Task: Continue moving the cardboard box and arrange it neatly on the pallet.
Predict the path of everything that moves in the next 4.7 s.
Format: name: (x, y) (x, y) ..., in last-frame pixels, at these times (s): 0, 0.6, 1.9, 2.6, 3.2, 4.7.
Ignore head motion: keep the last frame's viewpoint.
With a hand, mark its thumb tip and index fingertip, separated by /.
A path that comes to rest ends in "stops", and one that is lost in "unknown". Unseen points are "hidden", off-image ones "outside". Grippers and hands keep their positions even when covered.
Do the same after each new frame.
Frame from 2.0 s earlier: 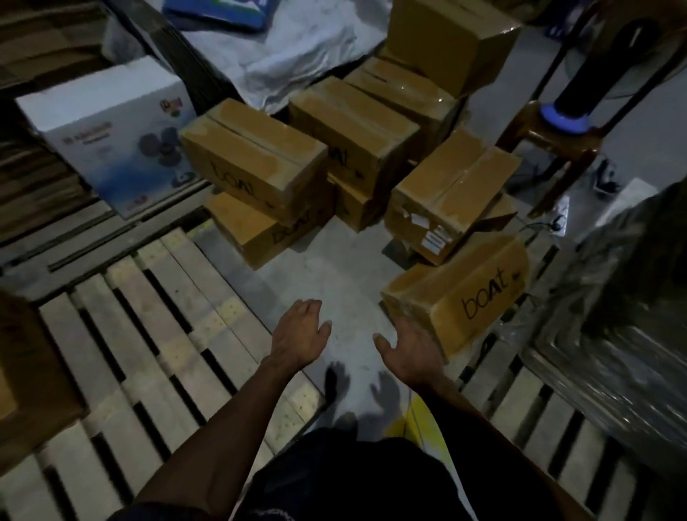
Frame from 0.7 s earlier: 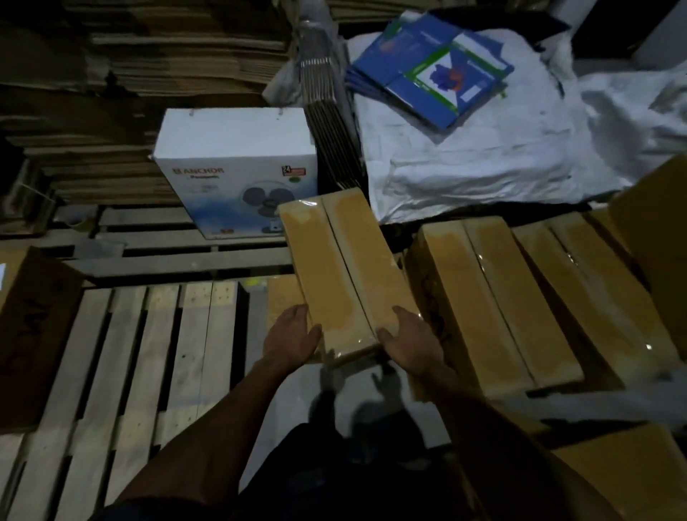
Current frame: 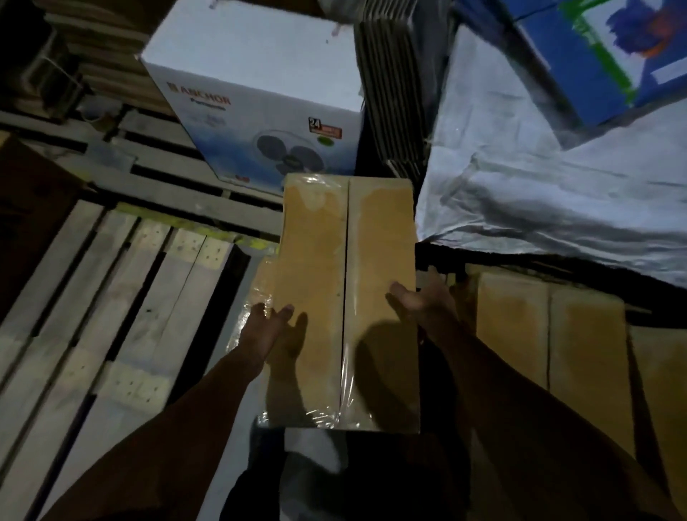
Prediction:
brown taped cardboard box: (343, 301) (341, 303) outside outside outside outside
left hand: (291, 310)/(282, 313) (303, 305)/(283, 304) outside unknown
right hand: (387, 279)/(430, 267) (376, 278)/(407, 258) outside unknown

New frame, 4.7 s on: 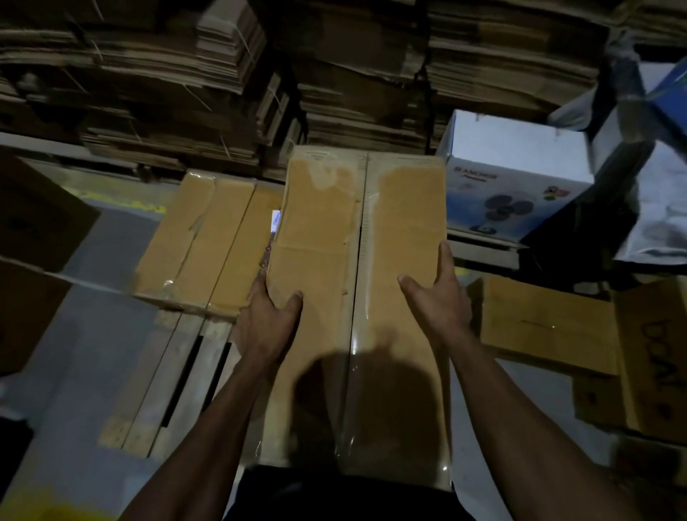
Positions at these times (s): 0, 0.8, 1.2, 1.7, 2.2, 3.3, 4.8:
brown taped cardboard box: (357, 309) (351, 312) (350, 297) (350, 285) (351, 287) (352, 274) (351, 269)
left hand: (298, 288)/(263, 272) (313, 288)/(297, 288) (315, 283)/(304, 277) (319, 281)/(309, 272) (318, 289)/(304, 269) (280, 347)/(288, 320) (299, 331)/(298, 316)
right hand: (404, 272)/(449, 240) (377, 280)/(406, 273) (370, 278)/(395, 273) (367, 275)/(387, 269) (363, 280)/(388, 272) (350, 359)/(355, 327) (348, 339)/(355, 319)

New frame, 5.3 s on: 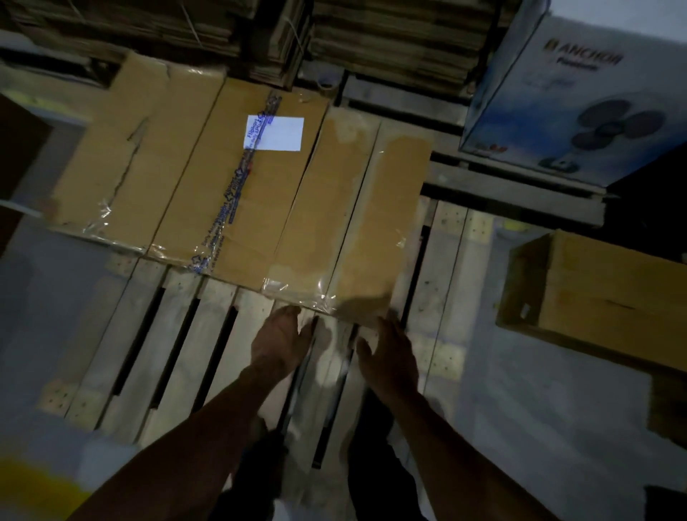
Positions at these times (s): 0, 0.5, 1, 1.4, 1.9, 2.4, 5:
left hand: (310, 321)/(297, 307) (275, 420)/(268, 394) outside outside outside outside outside
right hand: (361, 335)/(376, 311) (366, 430)/(390, 398) outside outside outside outside outside

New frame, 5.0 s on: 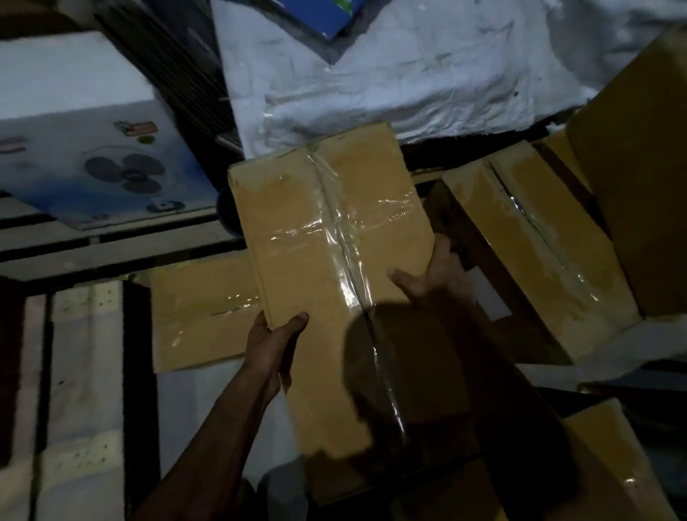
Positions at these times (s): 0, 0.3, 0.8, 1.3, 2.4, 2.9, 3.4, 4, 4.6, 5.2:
brown taped cardboard box: (356, 301) (164, 425) outside hidden hidden hidden hidden outside outside outside
left hand: (306, 319)/(294, 308) (72, 433)/(65, 403) unknown
right hand: (383, 270)/(431, 234) (213, 381)/(291, 330) outside outside unknown

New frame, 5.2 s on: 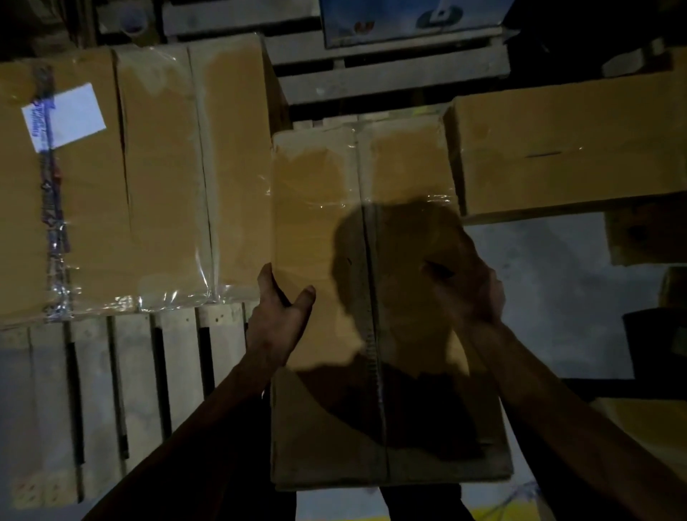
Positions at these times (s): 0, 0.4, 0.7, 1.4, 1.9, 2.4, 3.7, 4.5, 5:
brown taped cardboard box: (374, 295) (363, 258) (362, 220) (359, 208) (357, 212) (358, 205) (357, 181) (352, 165) (349, 172)
left hand: (312, 285)/(274, 260) (311, 262)/(285, 244) (317, 230)/(276, 217) (315, 300)/(287, 251) (321, 361)/(298, 286) (311, 358)/(290, 292) (290, 303)/(283, 278) (296, 312)/(291, 287) (302, 373)/(288, 351)
right hand: (423, 259)/(453, 234) (409, 230)/(434, 207) (401, 205)/(430, 170) (390, 290)/(417, 250) (406, 362)/(414, 304) (409, 348)/(414, 297) (405, 282)/(398, 238) (395, 300)/(399, 255) (399, 357)/(410, 324)

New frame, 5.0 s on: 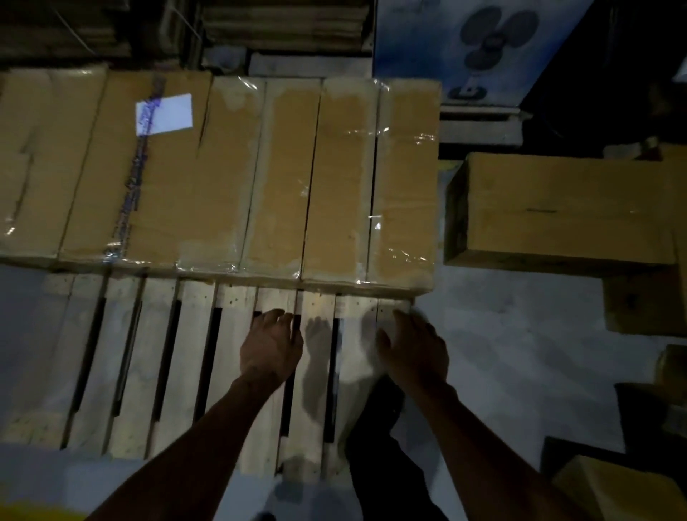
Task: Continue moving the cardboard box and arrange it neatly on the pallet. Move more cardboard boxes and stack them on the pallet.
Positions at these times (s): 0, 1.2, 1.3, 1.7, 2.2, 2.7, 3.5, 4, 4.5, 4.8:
brown taped cardboard box: (374, 185) (374, 185) (374, 185) (374, 185) (374, 185) (374, 185) (374, 185) (374, 185) (362, 181) (357, 181)
left hand: (297, 329)/(290, 311) outside outside outside outside outside/(625, 470) (636, 241)/(562, 249) (486, 219)/(450, 221) (435, 255)/(394, 249) (430, 260)/(390, 253)
right hand: (380, 328)/(396, 308) outside outside outside outside outside outside/(649, 130) (546, 178)/(510, 141) (446, 198)/(413, 175) (433, 200)/(403, 180)

